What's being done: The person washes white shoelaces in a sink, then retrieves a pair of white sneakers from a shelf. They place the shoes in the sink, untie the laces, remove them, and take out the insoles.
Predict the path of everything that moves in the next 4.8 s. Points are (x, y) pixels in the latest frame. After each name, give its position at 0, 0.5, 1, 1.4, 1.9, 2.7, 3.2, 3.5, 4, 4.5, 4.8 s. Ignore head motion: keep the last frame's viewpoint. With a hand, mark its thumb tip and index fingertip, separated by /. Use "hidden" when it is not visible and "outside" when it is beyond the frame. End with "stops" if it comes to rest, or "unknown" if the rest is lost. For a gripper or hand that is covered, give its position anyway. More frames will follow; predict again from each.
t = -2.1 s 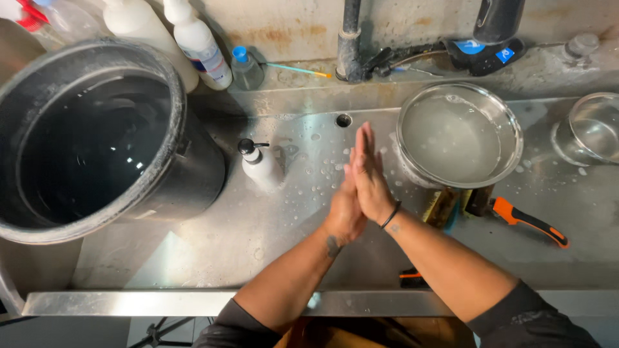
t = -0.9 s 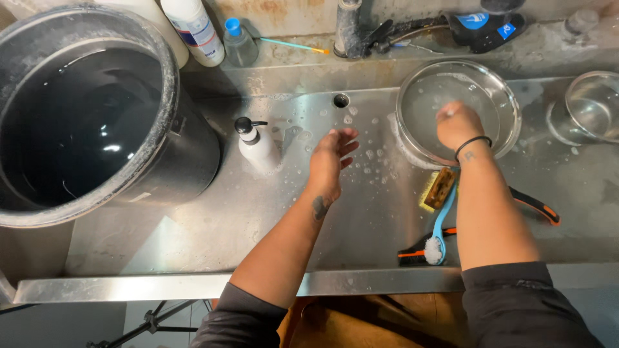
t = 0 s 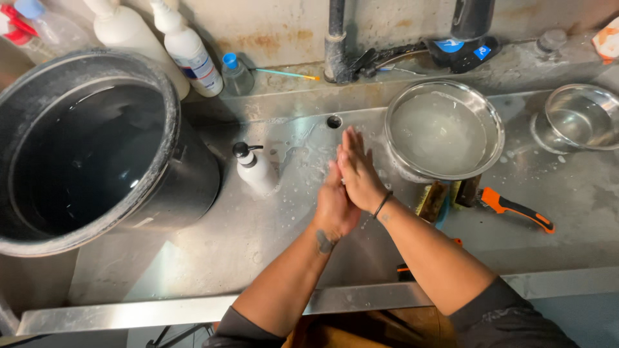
bundle of white shoelaces: hidden (316, 186) (345, 169) (348, 169) (329, 164) (328, 170) (349, 169) (362, 161) (334, 175) (345, 170) (368, 181)
left hand: (328, 162)/(348, 151) (290, 158)/(306, 146) (326, 156)/(352, 152) (324, 155)/(342, 149) (310, 151)/(330, 148) (315, 148)/(306, 135) (317, 149)/(336, 138) (319, 154)/(336, 146) (318, 155)/(343, 150) (324, 148)/(350, 151) (304, 149)/(313, 146)
right hand: (345, 161)/(348, 137) (315, 192)/(309, 187) (351, 153)/(345, 167) (356, 154)/(347, 162) (360, 166)/(356, 159) (329, 183)/(327, 159) (351, 144)/(347, 173) (358, 143)/(361, 163) (333, 162)/(326, 172) (362, 153)/(340, 160) (382, 149)/(361, 166)

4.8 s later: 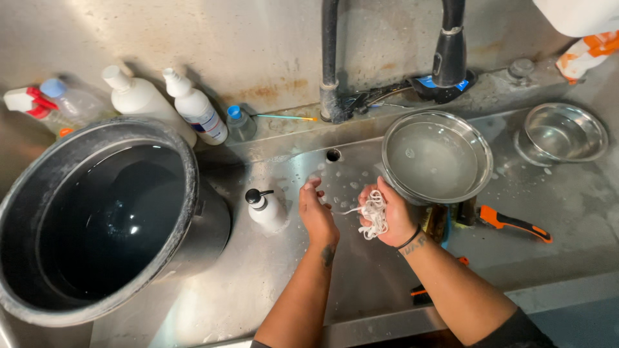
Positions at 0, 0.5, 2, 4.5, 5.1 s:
bundle of white shoelaces: (372, 214) (328, 195) (289, 188) hidden hidden
left hand: (310, 190)/(318, 186) (307, 188)/(324, 180) (270, 181)/(278, 178) unknown
right hand: (382, 183)/(364, 200) (368, 187)/(366, 181) (300, 209)/(278, 155) unknown

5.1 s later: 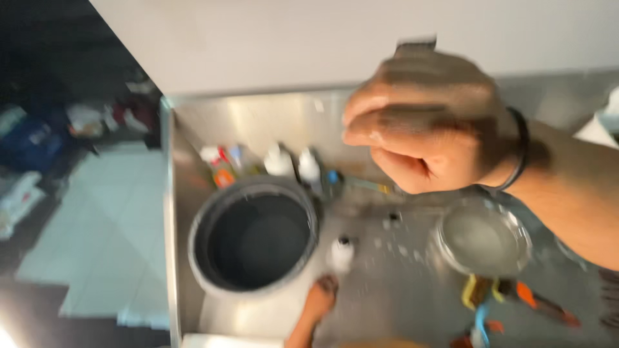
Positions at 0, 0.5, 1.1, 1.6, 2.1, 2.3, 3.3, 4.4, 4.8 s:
left hand: (335, 288)/(338, 290) (348, 335)/(343, 331) outside/(386, 341) outside outside outside outside outside outside
right hand: (379, 113)/(367, 148) (465, 346)/(455, 343) (423, 345)/(414, 342) outside outside outside outside outside outside

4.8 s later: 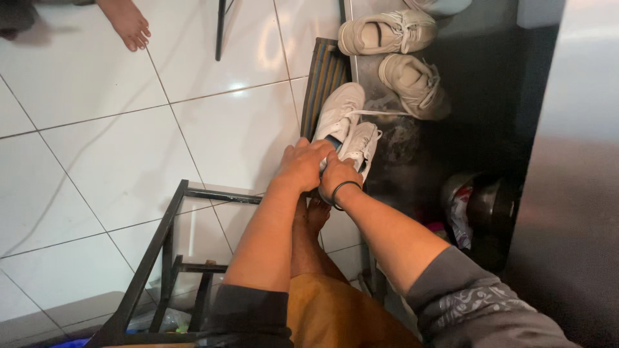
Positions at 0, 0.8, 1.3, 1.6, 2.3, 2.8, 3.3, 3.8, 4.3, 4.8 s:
white sneaker with blue insole: (337, 118) (300, 161) (280, 159) (245, 167) (309, 149) (291, 136) (287, 120) (265, 130) (276, 138) (313, 191)
white sneaker with blue insole: (358, 152) (352, 132) (367, 148) (366, 151) (345, 123) (332, 133) (325, 118) (301, 125) (315, 136) (435, 249)
beige sneaker: (414, 86) (414, 86) (414, 86) (414, 86) (414, 86) (382, 99) (377, 91) (412, 81) (410, 91) (410, 91)
left hand: (316, 183)/(332, 156) (317, 204)/(308, 193) (301, 190)/(289, 187) (282, 185)/(272, 192) (338, 193)/(333, 146) (343, 169)/(329, 151) (343, 150)/(323, 144) (319, 156)/(298, 155) (327, 172)/(307, 174) (391, 273)/(341, 248)
right hand: (321, 179)/(331, 159) (358, 156)/(358, 142) (379, 159)/(385, 154) (379, 162)/(381, 157) (342, 168)/(343, 158) (356, 105)/(355, 103) (346, 92)/(345, 82) (397, 89)/(399, 87) (348, 131)/(339, 109) (381, 161)/(385, 138)

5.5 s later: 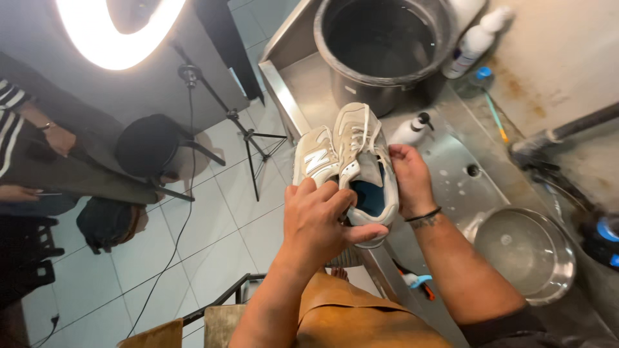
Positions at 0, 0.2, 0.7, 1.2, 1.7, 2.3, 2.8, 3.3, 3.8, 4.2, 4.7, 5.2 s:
white sneaker with blue insole: (315, 162) (361, 163) (368, 151) (356, 145) (355, 152) (357, 151) (380, 182) (369, 185) (370, 191) (373, 181) stops
white sneaker with blue insole: (365, 166) (402, 167) (396, 165) (382, 162) (374, 174) (382, 170) (372, 146) (357, 157) stops
left hand: (385, 229)/(348, 213) (422, 229)/(392, 207) (388, 206)/(381, 184) (336, 185)/(362, 177) (335, 186)/(344, 181) (338, 187)/(349, 186) (339, 156)/(350, 140) (343, 164)/(357, 147) (357, 173)/(364, 167) (352, 174)/(364, 164) (362, 167)/(368, 161) (364, 166)/(370, 159)
right hand: (387, 164)/(388, 152) (419, 163)/(418, 157) (392, 186)/(407, 173) (381, 186)/(398, 174) (373, 186)/(380, 180) (355, 180)/(358, 193) (387, 146)/(381, 157) (372, 141)/(374, 155) (365, 174)/(375, 168) (354, 181)/(368, 168) (364, 172)/(370, 167) (371, 168)/(374, 164)

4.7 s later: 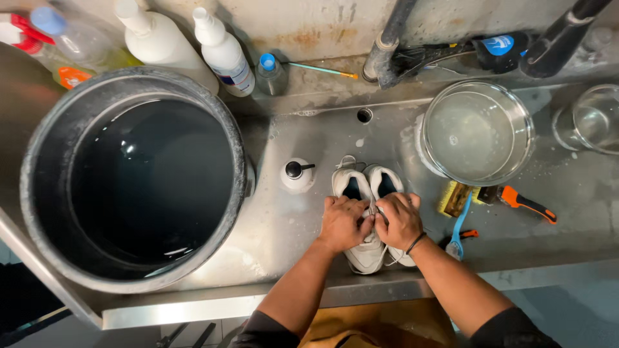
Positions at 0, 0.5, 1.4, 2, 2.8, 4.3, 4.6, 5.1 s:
left hand: (374, 224)/(371, 210) (375, 221)/(371, 206) (374, 219)/(370, 205) (372, 220)/(369, 205) (368, 221)/(362, 218) (380, 227)/(378, 197) (377, 228)/(388, 217) (374, 233)/(371, 222)
right hand: (378, 220)/(377, 211) (381, 212)/(379, 206) (382, 212)/(381, 207) (380, 213)/(375, 209) (375, 219)/(372, 213) (397, 210)/(380, 203) (405, 209)/(389, 209) (395, 233)/(396, 222)

